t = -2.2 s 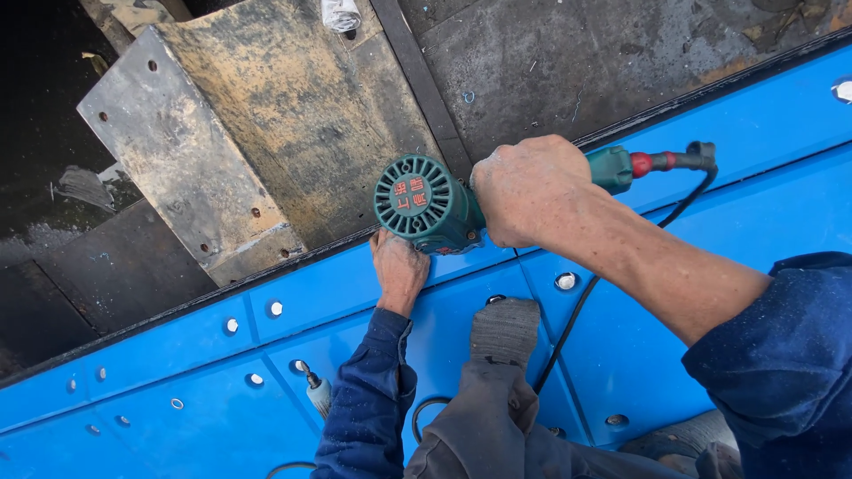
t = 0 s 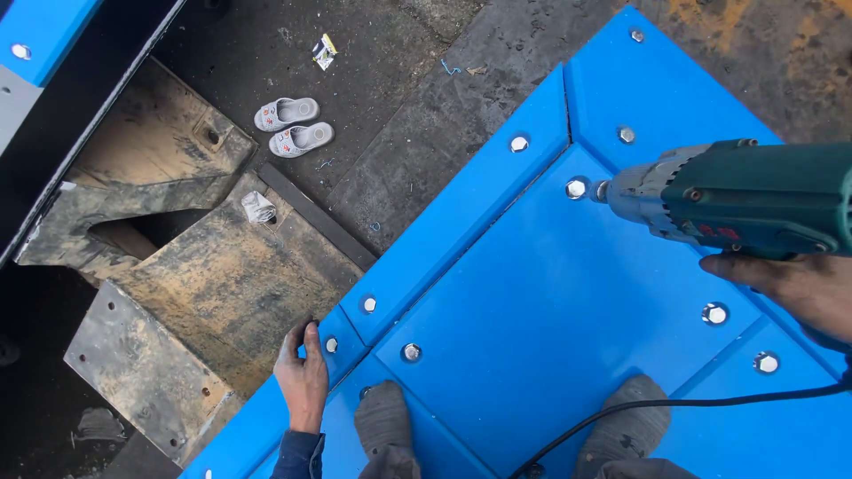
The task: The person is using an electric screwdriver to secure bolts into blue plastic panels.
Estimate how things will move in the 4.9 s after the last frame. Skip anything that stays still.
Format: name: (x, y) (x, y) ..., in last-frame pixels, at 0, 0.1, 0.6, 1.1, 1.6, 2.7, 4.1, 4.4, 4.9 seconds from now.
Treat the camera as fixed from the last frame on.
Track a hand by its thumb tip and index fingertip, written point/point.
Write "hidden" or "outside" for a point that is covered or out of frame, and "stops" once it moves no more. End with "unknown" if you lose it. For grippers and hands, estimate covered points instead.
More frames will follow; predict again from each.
green corded electric screwdriver: (745, 197) (745, 200) (630, 161) (472, 62) (467, 70) (468, 72) (458, 87) (457, 90) (591, 196)
left hand: (313, 326)/(308, 318) (359, 302)/(356, 291) (557, 250)/(520, 53) (485, 62)/outside (466, 61)/(474, 7) (474, 48)/(449, 16) (477, 75)/(433, 37) (480, 75)/(429, 37) (644, 214)/(606, 94)
right hand: (771, 270)/(770, 227) (699, 267)/(704, 227) (612, 216)/(617, 183) (511, 138)/(525, 132) (508, 149)/(524, 138) (529, 124)/(534, 119) (530, 117)/(531, 114) (533, 119)/(531, 115) (601, 245)/(619, 202)

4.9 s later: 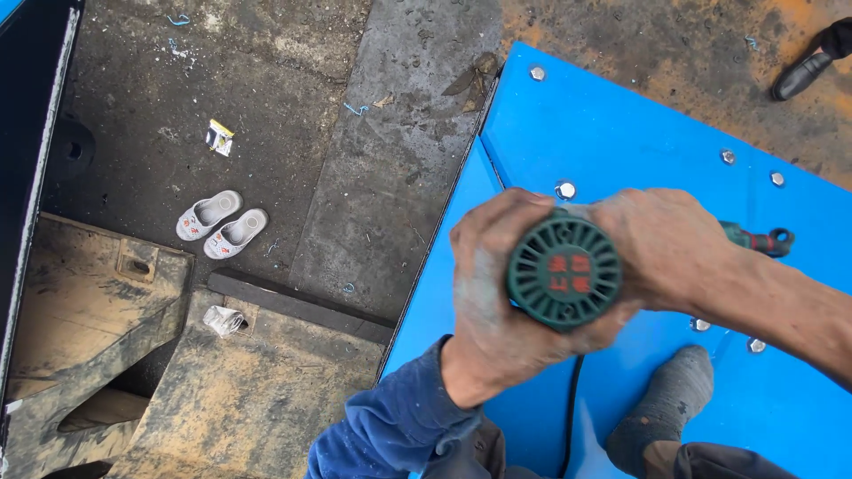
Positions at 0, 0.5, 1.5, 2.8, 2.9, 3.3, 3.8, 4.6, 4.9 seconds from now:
green corded electric screwdriver: (566, 269) (681, 349) (668, 343) (660, 360) (661, 357) (654, 324) (748, 357) (727, 354) (775, 369)
left hand: (634, 304)/(543, 217) (744, 430)/(735, 349) (732, 417)/(713, 331) (719, 417)/(725, 336) (713, 419)/(727, 332) (714, 373)/(720, 298) (824, 382)/outside outside (837, 444)/outside
right hand: (593, 288)/(587, 237) (667, 352)/(662, 301) (658, 343)/(649, 287) (645, 351)/(649, 316) (644, 353)/(647, 310) (648, 301)/(641, 279) (757, 392)/(772, 361) (748, 384)/(759, 359) (753, 366)/(753, 334)

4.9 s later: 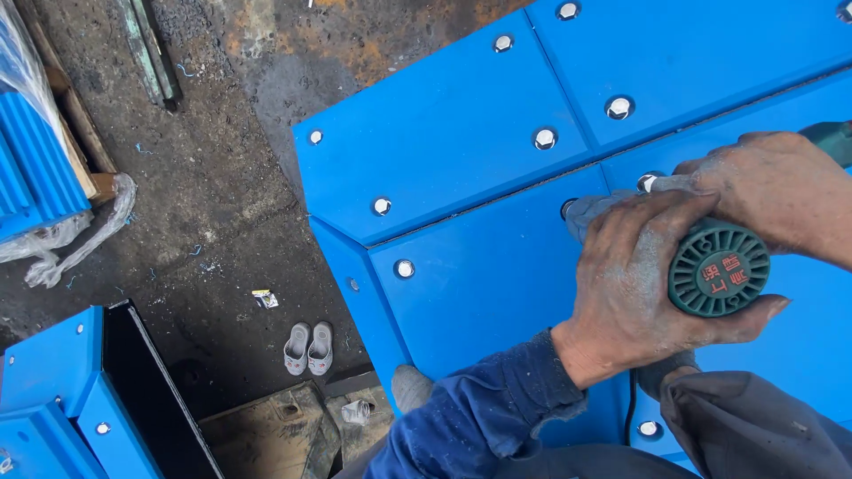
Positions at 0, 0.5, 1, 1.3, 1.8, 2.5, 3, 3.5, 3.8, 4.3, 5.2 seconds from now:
green corded electric screwdriver: (692, 255) (704, 278) (710, 293) (713, 304) (713, 311) (701, 302) (690, 295) (743, 260) (754, 256) (762, 266) (760, 284)
left hand: (737, 359)/(706, 224) (784, 362)/(719, 266) (773, 355)/(719, 276) (774, 376)/(726, 293) (754, 376)/(725, 298) (749, 368)/(708, 280) (744, 352)/(701, 276) outside/(831, 304) outside/(837, 293) (672, 410)/(660, 365) (837, 346)/(812, 271)
right hand: (709, 233)/(696, 191) (729, 288)/(711, 228) (715, 299)/(725, 251) (712, 293)/(713, 240) (706, 299)/(731, 274) (698, 290)/(721, 262) (698, 258)/(684, 225) (814, 328)/(764, 259) (797, 325)/(774, 255) (832, 306)/(833, 254) (759, 303)/(764, 235)

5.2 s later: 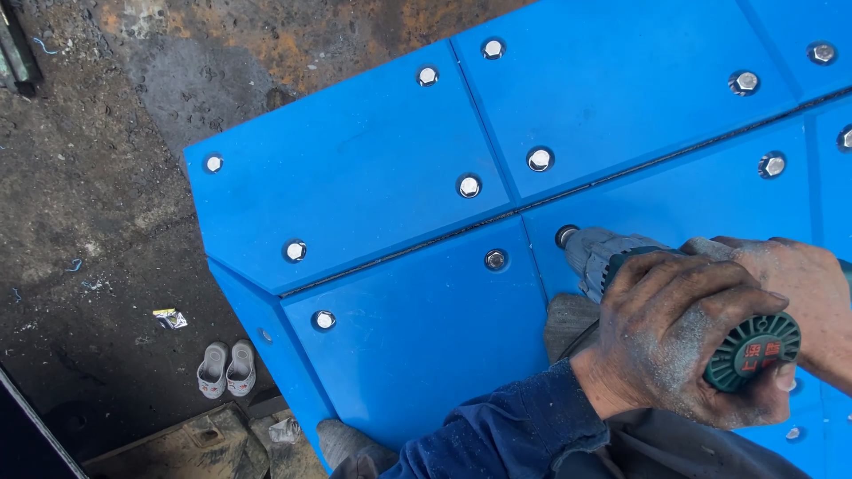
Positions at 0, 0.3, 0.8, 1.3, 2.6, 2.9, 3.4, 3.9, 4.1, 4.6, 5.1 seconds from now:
green corded electric screwdriver: (699, 313) (703, 318) (702, 312) (692, 304) (529, 96) (544, 77) (590, 56) (624, 92) (614, 104) (594, 111) (597, 99)
left hand: (763, 396)/(742, 319) (762, 403)/(744, 321) (758, 388)/(734, 314) (773, 379)/(729, 307) outside outside outside (657, 20)/(674, 25) (642, 31)/(655, 29) (541, 195)/(526, 154) (622, 192)/(581, 11)
right hand: (700, 321)/(704, 254) (776, 325)/(777, 258) (696, 328)/(707, 265) (691, 256)/(681, 230) (571, 164)/(588, 134) (574, 163)/(604, 120) (601, 151)/(630, 115) (632, 181)/(639, 142) (642, 183)/(632, 139) (649, 180)/(645, 145) (653, 180)/(634, 124)

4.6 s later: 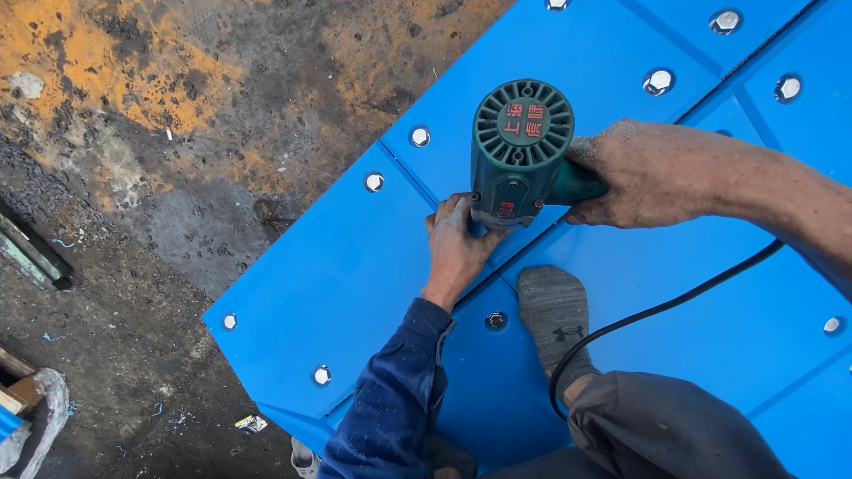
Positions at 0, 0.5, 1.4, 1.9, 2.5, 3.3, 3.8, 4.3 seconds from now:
green corded electric screwdriver: (522, 153) (503, 157) (545, 163) (544, 166) (512, 164) (508, 186) (489, 194) (496, 212)
left hand: (507, 233)/(483, 198) (511, 269)/(436, 114) (542, 207)/(530, 101) (580, 219)/(494, 128) (538, 216)/(503, 116) (560, 208)/(471, 149) (530, 225)/(464, 156) (542, 240)/(466, 175)
right hand: (572, 220)/(569, 181) (576, 221)/(550, 167) (520, 274)/(543, 220) (637, 202)/(593, 164) (598, 233)/(572, 184) (597, 197)/(543, 157) (576, 231)/(571, 219) (581, 223)/(582, 217)

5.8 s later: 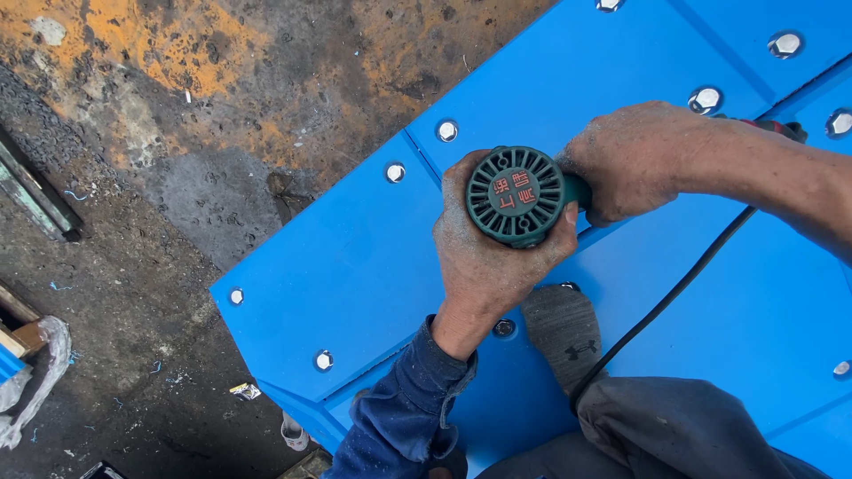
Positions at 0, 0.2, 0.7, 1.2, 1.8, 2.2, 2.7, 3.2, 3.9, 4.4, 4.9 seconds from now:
green corded electric screwdriver: (522, 198) (480, 178) (413, 91) (442, 112) (449, 117) (449, 112) (443, 116) (440, 117) (397, 100) (351, 168) (361, 195)
left hand: (572, 217)/(494, 154) (537, 204)/(454, 138) (445, 102)/(380, 28) (462, 135)/(419, 49) (475, 138)/(403, 51) (484, 136)/(411, 57) (482, 135)/(405, 66) (481, 136)/(413, 70) (438, 117)/(373, 61) (380, 171)/(330, 139) (396, 204)/(325, 160)
right hand: (607, 212)/(602, 200) (579, 224)/(560, 192) (491, 156)/(492, 121) (517, 177)/(521, 142) (510, 191)/(516, 165) (523, 179)/(529, 162) (524, 176)/(538, 163) (529, 174)/(544, 162) (498, 176)/(509, 146) (453, 210)/(466, 191) (460, 207)/(439, 182)

